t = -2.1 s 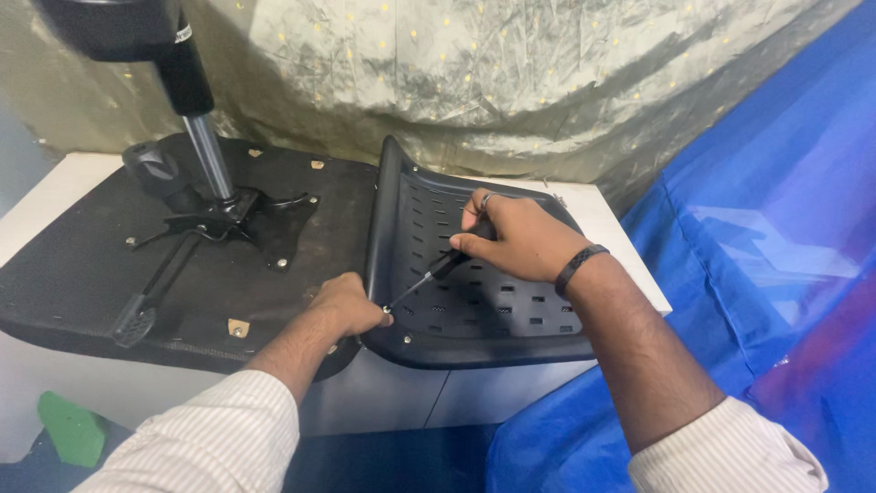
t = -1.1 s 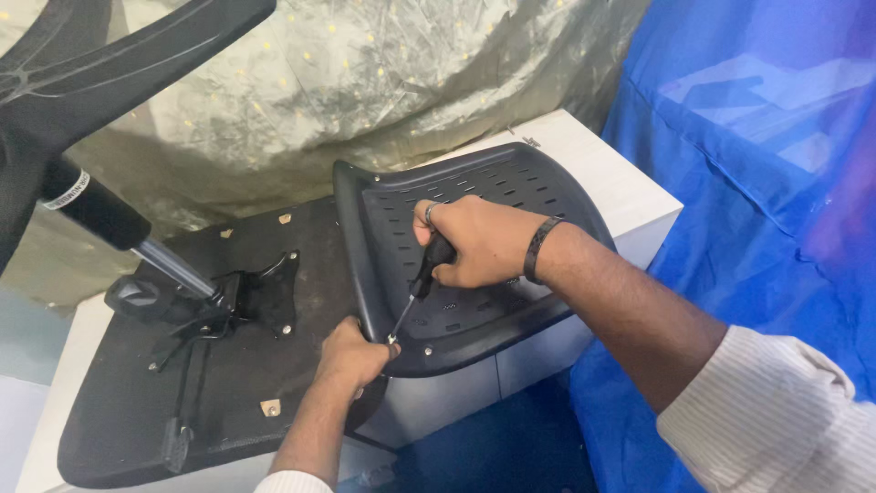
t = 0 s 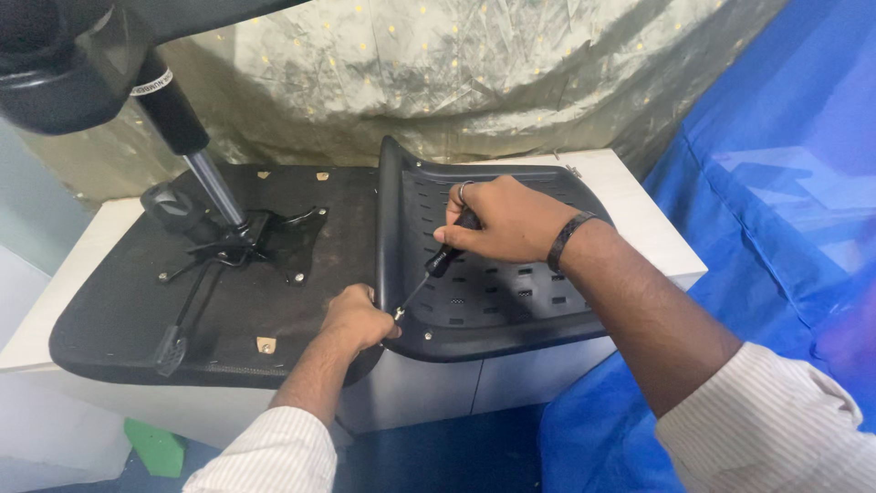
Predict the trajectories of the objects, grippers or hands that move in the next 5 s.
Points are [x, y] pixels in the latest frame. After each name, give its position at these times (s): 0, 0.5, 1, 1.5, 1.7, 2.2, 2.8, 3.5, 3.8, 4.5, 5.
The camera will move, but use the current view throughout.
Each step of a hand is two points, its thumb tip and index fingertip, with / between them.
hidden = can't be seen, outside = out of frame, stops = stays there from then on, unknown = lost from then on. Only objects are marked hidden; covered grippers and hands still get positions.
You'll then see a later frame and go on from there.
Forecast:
black-handled screwdriver: [442, 257] [438, 248] [429, 243] [435, 230] [424, 234] [410, 221] [405, 220] [404, 216] [390, 224] [394, 229] [398, 225]
small silver screw: [398, 314] [395, 306] [386, 302] [380, 298] [378, 297] [372, 293] hidden hidden hidden hidden hidden
left hand: [397, 333]/[377, 306] [397, 324]/[376, 293] [401, 320]/[374, 288] [443, 244]/[431, 226] [438, 249]/[425, 223] [414, 232]/[408, 192] [419, 240]/[396, 178] [413, 239]/[388, 176] [401, 242]/[386, 178] [407, 248]/[380, 176] [409, 244]/[380, 178]
right hand: [448, 244]/[457, 223] [443, 242]/[441, 205] [431, 227]/[453, 213] [434, 218]/[439, 198] [428, 222]/[434, 206] [395, 212]/[414, 185] [406, 206]/[410, 185] [400, 210]/[394, 177] [397, 220]/[390, 179] [397, 220]/[400, 179] [395, 206]/[400, 176]

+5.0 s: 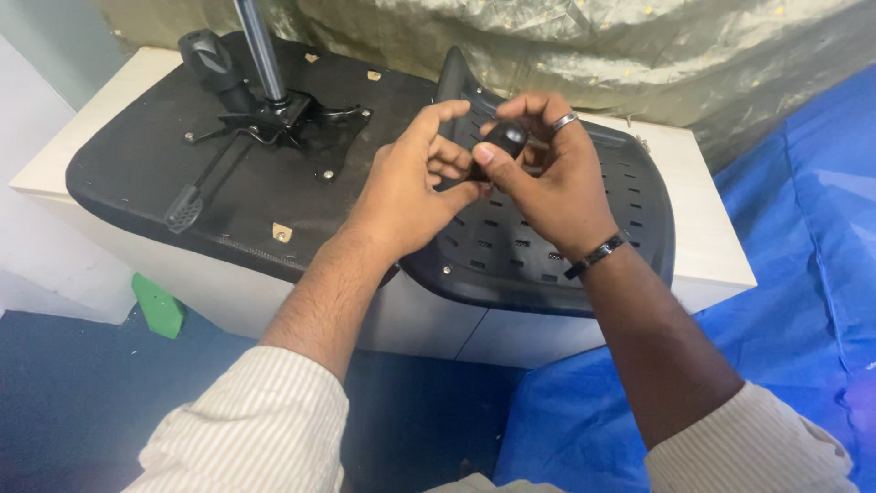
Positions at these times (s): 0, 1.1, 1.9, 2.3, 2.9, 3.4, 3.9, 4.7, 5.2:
left hand: [486, 192]/[470, 108] [487, 197]/[475, 161] [484, 197]/[473, 161] [472, 188]/[475, 134] [484, 200]/[472, 123] [477, 195]/[476, 163] [481, 200]/[482, 149] [485, 196]/[487, 137] [482, 191]/[482, 126]
right hand: [484, 144]/[497, 109] [483, 157]/[502, 119] [472, 165]/[497, 140] [489, 151]/[514, 120] [474, 156]/[496, 130] [486, 160]/[499, 110] [488, 156]/[492, 118] [498, 149]/[523, 124] [497, 157]/[513, 116]

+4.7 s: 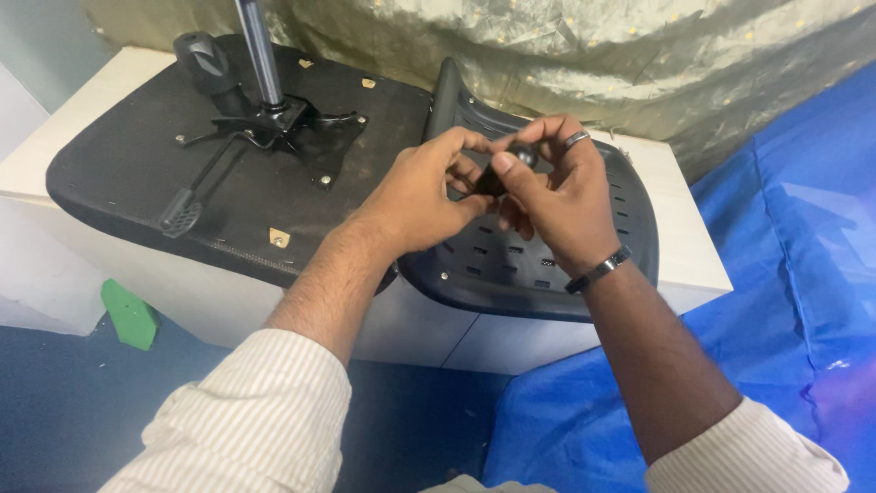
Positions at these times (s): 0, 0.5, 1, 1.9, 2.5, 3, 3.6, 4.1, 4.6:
black-handled screwdriver: [490, 181] [482, 176] [478, 171] [470, 176] [471, 177] [468, 170] [463, 179] [463, 179] [483, 194]
left hand: [483, 205]/[485, 147] [480, 200]/[481, 137] [476, 199]/[477, 138] [475, 199]/[466, 178] [476, 200]/[466, 175] [473, 192]/[461, 139] [473, 207]/[460, 148] [460, 192]/[437, 143] [424, 250]/[415, 264]
right hand: [497, 159]/[521, 136] [496, 167]/[511, 128] [491, 165]/[496, 126] [472, 162]/[488, 134] [477, 167]/[490, 122] [479, 165]/[494, 120] [467, 165]/[505, 118] [468, 174]/[479, 137] [495, 187]/[510, 160]

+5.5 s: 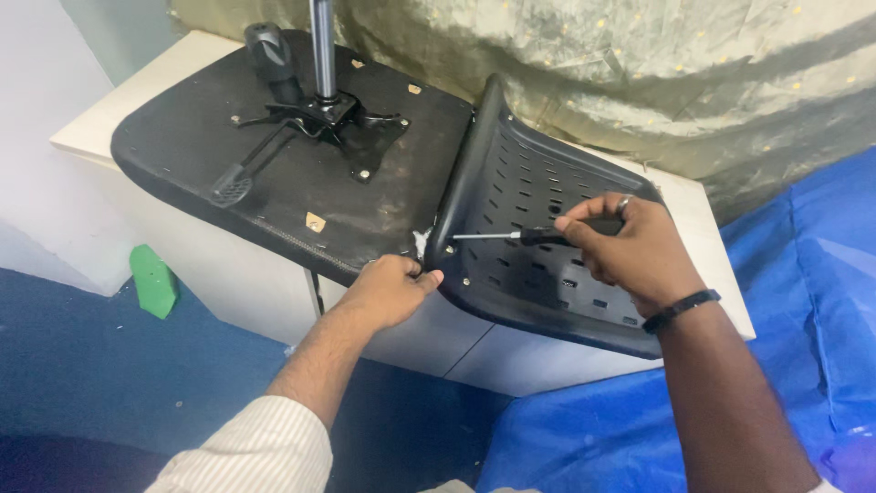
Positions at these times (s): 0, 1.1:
black-handled screwdriver: [531, 236] [442, 194]
left hand: [439, 276]/[420, 282] [452, 188]/[462, 202]
right hand: [560, 223]/[566, 223] [431, 239]/[438, 212]

